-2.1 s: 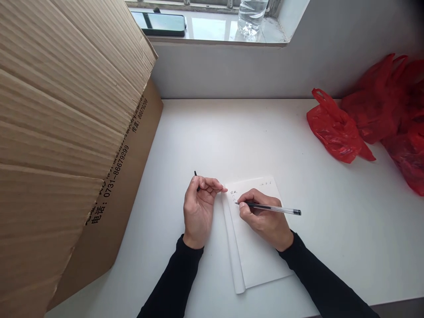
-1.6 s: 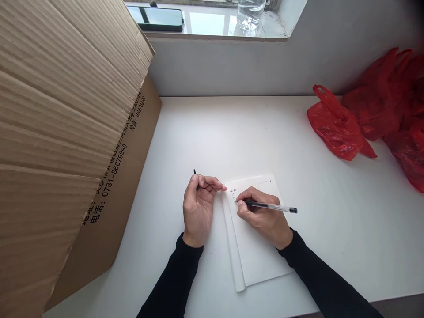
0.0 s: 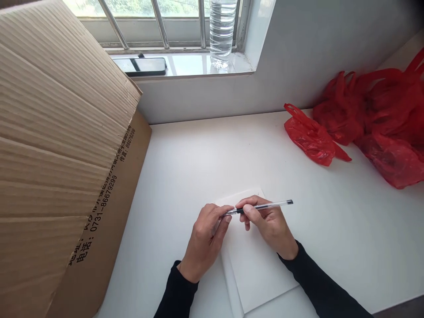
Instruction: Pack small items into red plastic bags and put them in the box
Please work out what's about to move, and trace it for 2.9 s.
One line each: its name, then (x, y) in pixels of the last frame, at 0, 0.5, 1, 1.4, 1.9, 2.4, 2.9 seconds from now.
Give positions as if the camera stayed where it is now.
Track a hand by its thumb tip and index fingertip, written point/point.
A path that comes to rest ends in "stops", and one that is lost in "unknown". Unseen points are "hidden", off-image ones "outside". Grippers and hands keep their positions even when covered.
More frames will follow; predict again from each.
black and clear pen: (258, 208) (250, 195) (283, 165) stops
red plastic bag: (313, 139) (313, 139) (303, 125) (315, 123) (259, 266) (259, 280) (256, 283)
left hand: (228, 219)/(236, 211) (238, 219)/(245, 206) unknown
right hand: (247, 204)/(239, 209) (256, 182)/(234, 197) (306, 134)/(312, 141) (331, 125)/(333, 123) (285, 241)/(280, 241) (287, 270)/(288, 272) (315, 261)/(302, 251)

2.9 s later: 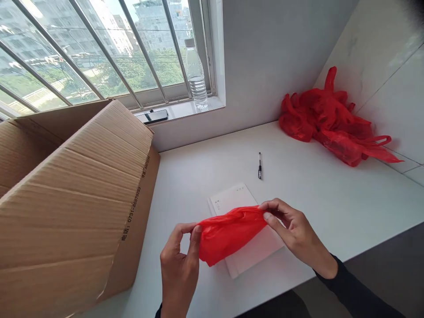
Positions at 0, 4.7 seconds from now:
red plastic bag: (231, 233) (242, 252)
left hand: (202, 227)/(203, 227) (176, 230)/(187, 251)

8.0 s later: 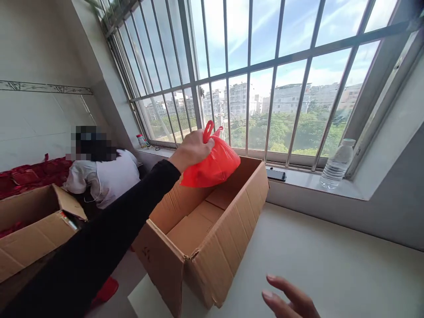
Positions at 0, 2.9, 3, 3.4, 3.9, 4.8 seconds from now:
red plastic bag: (211, 163) hidden hidden (230, 175) stops

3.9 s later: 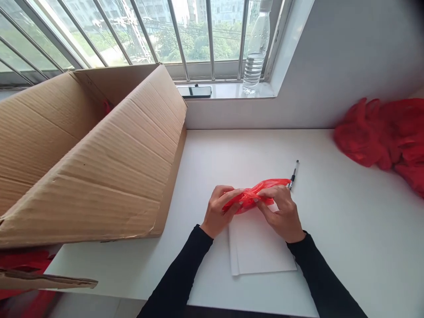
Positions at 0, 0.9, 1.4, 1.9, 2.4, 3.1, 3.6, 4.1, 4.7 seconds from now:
red plastic bag: (250, 198) (241, 199) (239, 199) (243, 207) (252, 213) (249, 222) (238, 231) (240, 224) (235, 225)
left hand: (238, 201)/(243, 191) (228, 195)/(231, 195) (222, 189)/(225, 190) (224, 196)/(222, 191) (230, 212)/(227, 197) (228, 237)/(209, 230) (210, 235)/(209, 229) (231, 233)/(211, 204) (206, 207)/(211, 200)
right hand: (259, 198)/(259, 198) (258, 197)/(256, 198) (260, 194)/(260, 198) (266, 202)/(266, 199) (277, 216)/(279, 205) (282, 270)/(263, 261) (255, 241)/(255, 246) (239, 220)/(236, 223) (244, 223)/(231, 219)

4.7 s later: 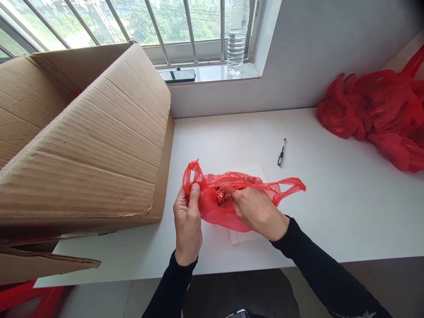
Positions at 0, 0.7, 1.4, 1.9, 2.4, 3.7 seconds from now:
red plastic bag: (229, 200) (238, 204) (247, 205) (251, 202) (286, 225) (254, 217)
left hand: (199, 184)/(204, 178) (213, 189)/(220, 182) (215, 191)/(224, 196) (211, 185)/(218, 187) (290, 202)/(279, 210) (236, 196)/(253, 176)
right hand: (238, 198)/(225, 197) (257, 198)/(246, 197) (272, 205)/(259, 184) unknown

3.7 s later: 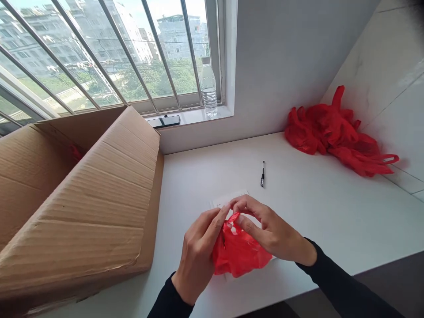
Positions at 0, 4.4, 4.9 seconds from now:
red plastic bag: hidden (325, 109) (336, 107)
right hand: (237, 216)/(235, 219) (318, 107)/(321, 107) (341, 95)/(338, 96)

